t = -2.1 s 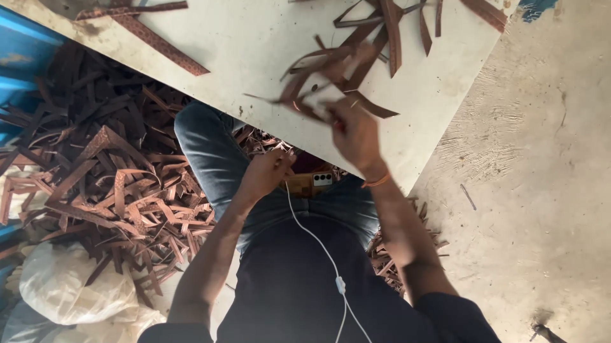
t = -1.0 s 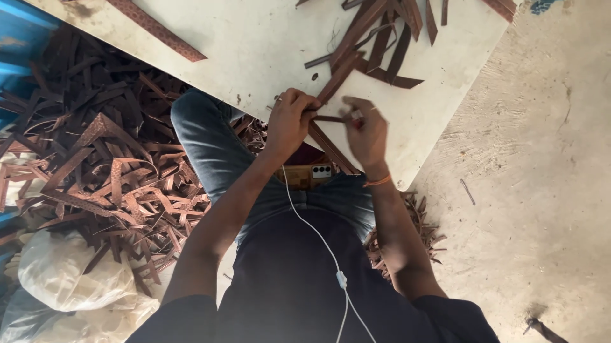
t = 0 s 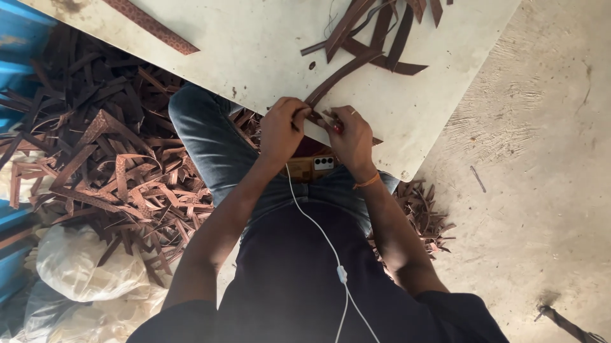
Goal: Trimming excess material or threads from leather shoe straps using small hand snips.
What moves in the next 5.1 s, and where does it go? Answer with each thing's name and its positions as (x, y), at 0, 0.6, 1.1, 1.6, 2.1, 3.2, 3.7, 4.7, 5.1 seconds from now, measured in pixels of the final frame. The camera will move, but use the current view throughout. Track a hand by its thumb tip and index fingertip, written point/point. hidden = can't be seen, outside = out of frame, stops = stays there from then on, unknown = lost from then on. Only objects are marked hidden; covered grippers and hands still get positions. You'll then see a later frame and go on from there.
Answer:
small red-handled snips: (333, 122) (323, 118) (317, 114) (322, 119) (318, 114) stops
left hand: (307, 110)/(306, 108) (304, 117)/(305, 106) (306, 121)/(305, 105) (305, 108)/(301, 107) (305, 108)/(302, 108) (305, 107)/(303, 107) (306, 125)/(306, 113) (299, 103)/(300, 103) (299, 109)/(300, 107)
right hand: (320, 120)/(330, 111) (322, 119)/(323, 108) (318, 116)/(320, 108) (318, 121)/(323, 109) (315, 115)/(319, 106) (314, 116)/(319, 107) stops

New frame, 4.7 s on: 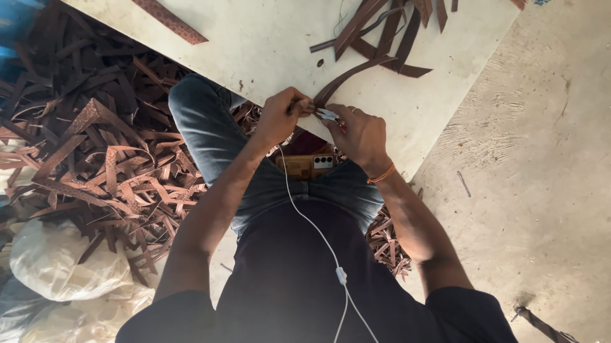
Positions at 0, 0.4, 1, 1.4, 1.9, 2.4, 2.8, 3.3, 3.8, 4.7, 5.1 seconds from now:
small red-handled snips: (329, 116) (328, 112) (324, 111) (328, 115) (321, 111) (355, 124) (239, 179) outside (405, 78) (338, 109) (343, 108)
brown V-shaped leather strap: (326, 94) (327, 90) (324, 92) (323, 92) (321, 90) (356, 96) (161, 182) hidden hidden hidden hidden
brown V-shaped leather strap: hidden hidden hidden hidden hidden hidden hidden outside (339, 94) (325, 97) (319, 89)
left hand: (306, 99)/(307, 99) (307, 105)/(307, 104) (302, 113)/(301, 104) (297, 107)/(297, 102) (288, 100)/(290, 101) (198, 96)/(208, 97) (275, 139)/(273, 120) (269, 138)/(271, 127) (324, 109)/(318, 86) (319, 110)/(313, 110) (317, 102)/(315, 103)
right hand: (325, 119)/(330, 107) (324, 113)/(330, 108) (322, 113)/(326, 104) (320, 118)/(330, 107) (316, 112)/(325, 109) (346, 119)/(349, 112) (236, 164)/(216, 136) outside (380, 81)/(376, 67) (327, 110)/(332, 103) (337, 105)/(339, 101)

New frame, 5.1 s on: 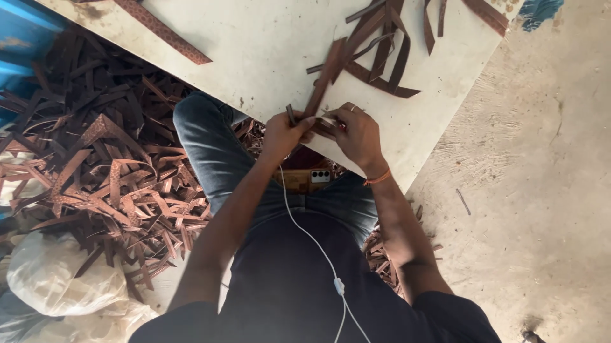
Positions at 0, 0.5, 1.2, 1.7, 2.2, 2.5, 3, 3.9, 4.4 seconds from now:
small red-handled snips: (335, 123) (342, 113) (339, 125) (327, 128) (320, 125) stops
right hand: (330, 120)/(332, 116) (333, 115)/(342, 113) (327, 124)/(329, 119) (323, 129)/(327, 111) (320, 126)/(320, 118) (319, 125)/(319, 120) (320, 127)/(318, 117) (323, 126)/(320, 114) (320, 126)/(320, 121)

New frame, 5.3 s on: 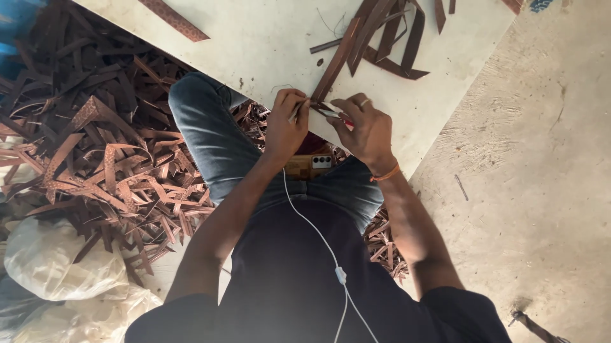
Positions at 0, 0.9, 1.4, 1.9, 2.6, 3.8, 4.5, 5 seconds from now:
small red-handled snips: (335, 114) (325, 108) (329, 106) (352, 107) (358, 50) (362, 102) (357, 97) (342, 112)
brown V-shaped leather strap: (322, 91) (322, 90) (326, 84) (351, 81) hidden hidden hidden hidden
brown V-shaped leather strap: (371, 56) (371, 56) (371, 56) (371, 56) (389, 33) (307, 98) (321, 85) (325, 86)
left hand: (309, 103)/(304, 101) (307, 103)/(303, 102) (306, 100)/(304, 102) (273, 135)/(273, 144) (283, 139)/(283, 134) (319, 124)/(323, 133) (315, 106)/(313, 93) (312, 98)/(312, 94)
right hand: (328, 117)/(337, 102) (325, 109)/(328, 100) (316, 113)/(331, 97) (334, 116)/(352, 97) (352, 53)/(364, 35) (350, 98)/(352, 88) (358, 100)/(358, 85) (340, 112)/(342, 99)

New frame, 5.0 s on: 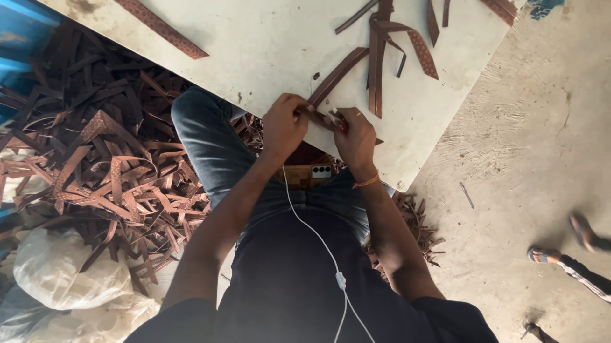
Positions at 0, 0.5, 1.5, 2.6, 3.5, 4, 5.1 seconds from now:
small red-handled snips: (338, 121) (329, 119) (323, 113) (327, 115) (319, 112) stops
left hand: (308, 108)/(308, 104) (311, 104)/(309, 106) (315, 105)/(309, 108) (306, 102)/(304, 102) (307, 105)/(305, 104) (302, 105)/(301, 106) (297, 101)/(296, 107)
right hand: (336, 121)/(337, 109) (324, 118)/(331, 105) (321, 115)/(324, 109) (326, 115)/(329, 108) (320, 114)/(323, 106) (320, 112)/(324, 103) (317, 115)/(321, 111)

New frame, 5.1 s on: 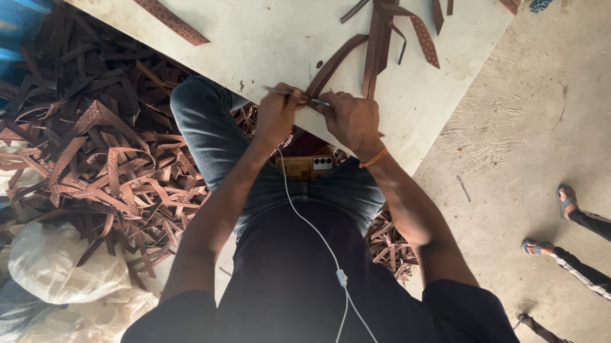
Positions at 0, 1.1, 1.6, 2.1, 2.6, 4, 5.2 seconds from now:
small red-handled snips: (322, 103) (316, 103) (334, 107) (300, 125) (382, 64) (332, 121) (331, 108)
brown V-shaped leather strap: (316, 88) (309, 86) (310, 87) (289, 93) hidden hidden hidden
brown V-shaped leather strap: (383, 17) (383, 17) (383, 17) (383, 17) (383, 26) (329, 87) (328, 84)
left hand: (298, 92)/(297, 98) (288, 96)/(287, 92) (277, 91)/(284, 94) (238, 132)/(247, 133) (285, 142)/(290, 139) (315, 120)/(319, 100) (313, 100)/(311, 100)
right hand: (320, 106)/(324, 102) (311, 104)/(316, 95) (314, 103)/(325, 91) (286, 133)/(285, 106) (376, 66)/(391, 49) (322, 116)/(328, 112) (331, 111)/(333, 100)

